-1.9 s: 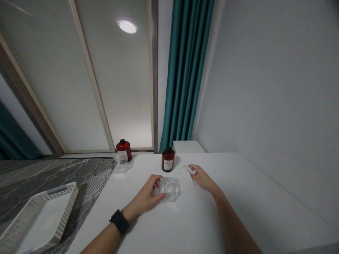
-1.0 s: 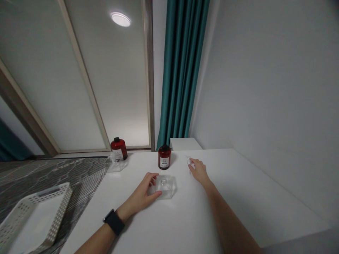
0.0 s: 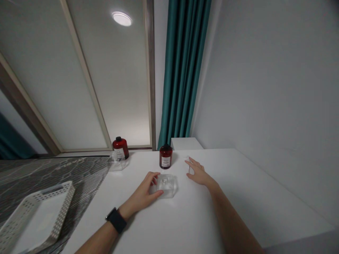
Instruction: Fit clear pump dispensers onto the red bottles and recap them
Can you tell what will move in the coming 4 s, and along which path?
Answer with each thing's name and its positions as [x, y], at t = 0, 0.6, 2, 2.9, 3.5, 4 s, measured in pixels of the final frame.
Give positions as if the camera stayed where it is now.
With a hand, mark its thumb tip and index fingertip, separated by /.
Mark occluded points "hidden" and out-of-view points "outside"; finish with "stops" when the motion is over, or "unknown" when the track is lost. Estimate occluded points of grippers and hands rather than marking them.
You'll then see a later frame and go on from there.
clear faceted bottle: [167, 186] [167, 185] [155, 180] [152, 175] [150, 175] [148, 175]
red bottle with white label: [166, 157] [166, 157] [165, 158] [172, 183] [170, 191] [170, 191]
black bottle cap: [166, 145] [166, 145] [165, 147] [172, 169] [171, 178] [170, 178]
left hand: [160, 190]/[161, 176] [160, 190]/[161, 176] [149, 184]/[149, 174] [148, 178]/[147, 166] [157, 179]/[161, 170] [173, 179]/[176, 177]
right hand: [189, 175]/[185, 162] [191, 171]/[190, 160] [170, 151]/[169, 145] [176, 170]/[172, 166] [176, 171]/[165, 179] [177, 172]/[166, 176]

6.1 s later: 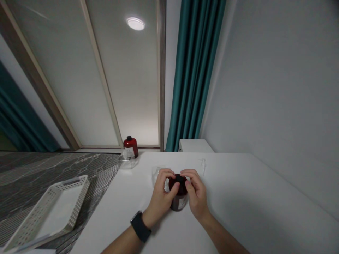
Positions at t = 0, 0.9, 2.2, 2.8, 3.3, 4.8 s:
black bottle cap: [180, 178] [180, 177] [180, 177] [182, 174] [192, 166] [194, 171]
right hand: [187, 179]/[181, 177] [187, 179]/[184, 172] [182, 180]/[180, 175] [184, 177]/[185, 171] [191, 168]/[196, 165] [195, 173]/[192, 165]

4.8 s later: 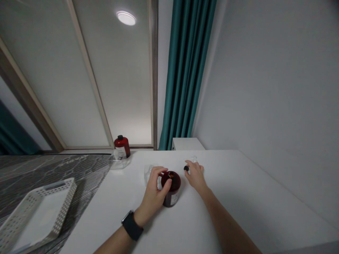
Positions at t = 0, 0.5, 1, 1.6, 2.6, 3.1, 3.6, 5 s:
clear faceted bottle: [150, 174] [150, 174] [150, 174] [150, 174] [152, 175] [152, 174] [153, 175] [154, 180]
red bottle with white label: [171, 188] [171, 189] [170, 188] [168, 188] [168, 185] [169, 181] [172, 179] [174, 178]
left hand: [167, 179]/[168, 172] [168, 179]/[168, 173] [168, 179]/[168, 173] [145, 164]/[147, 162] [153, 178]/[150, 165] [155, 182]/[149, 163] [155, 182]/[150, 164] [161, 187]/[153, 171]
right hand: [187, 170]/[184, 162] [187, 172]/[184, 162] [178, 174]/[176, 169] [173, 177]/[169, 172] [166, 191]/[167, 168] [165, 190]/[170, 164] [165, 185]/[170, 167] [167, 183]/[173, 165]

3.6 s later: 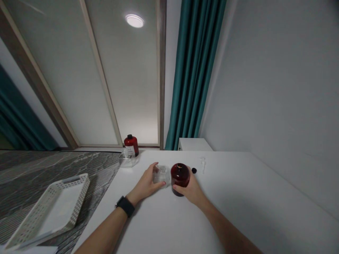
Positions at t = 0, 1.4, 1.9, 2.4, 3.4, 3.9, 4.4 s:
clear faceted bottle: [162, 175] [163, 179] [164, 182] [166, 183] [168, 185] [169, 185] [170, 186]
red bottle with white label: [180, 179] [182, 179] [182, 179] [183, 178] [186, 184] stops
left hand: [163, 182]/[158, 164] [169, 187]/[162, 171] [170, 191]/[164, 174] [169, 191]/[164, 170] [172, 196]/[168, 170] [172, 196]/[167, 171] [174, 199]/[169, 172]
right hand: [174, 186]/[178, 167] [176, 183]/[181, 165] [176, 183]/[181, 165] [178, 187]/[181, 163] [188, 198]/[181, 170] stops

